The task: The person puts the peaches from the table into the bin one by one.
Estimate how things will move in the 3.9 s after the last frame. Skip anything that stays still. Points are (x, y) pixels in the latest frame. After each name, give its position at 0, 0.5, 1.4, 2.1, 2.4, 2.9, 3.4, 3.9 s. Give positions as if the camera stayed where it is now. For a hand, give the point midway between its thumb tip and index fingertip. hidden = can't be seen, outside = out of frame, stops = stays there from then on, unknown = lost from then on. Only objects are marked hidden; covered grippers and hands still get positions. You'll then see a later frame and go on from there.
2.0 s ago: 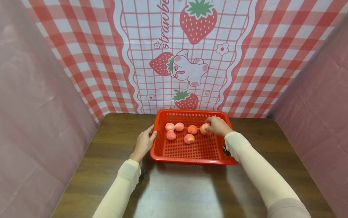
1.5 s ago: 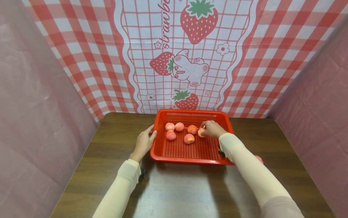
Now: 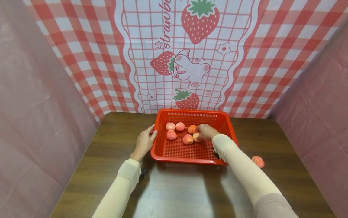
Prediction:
right hand: (199, 135) (201, 135) (207, 129) (214, 124) (218, 123) (224, 122) (234, 123) (246, 129)

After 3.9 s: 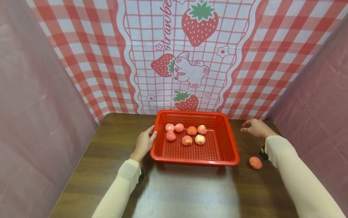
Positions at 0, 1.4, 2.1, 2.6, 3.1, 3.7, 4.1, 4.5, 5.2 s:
reddish orange peach: (256, 162) (256, 162) (256, 163) (256, 163) (256, 159) (255, 153) (254, 148) (253, 144) (251, 136)
right hand: (244, 130) (254, 153) (255, 161) (256, 162) (256, 157) (255, 152) (254, 148) (252, 143) (250, 133)

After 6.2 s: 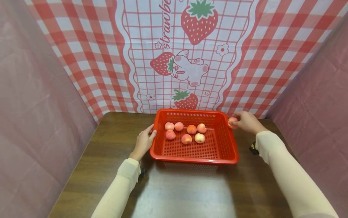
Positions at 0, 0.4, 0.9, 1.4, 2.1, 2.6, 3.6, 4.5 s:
reddish orange peach: (233, 123) (221, 122) (212, 125) (211, 132) (209, 136) stops
right hand: (233, 121) (221, 120) (213, 124) (211, 130) (211, 134) stops

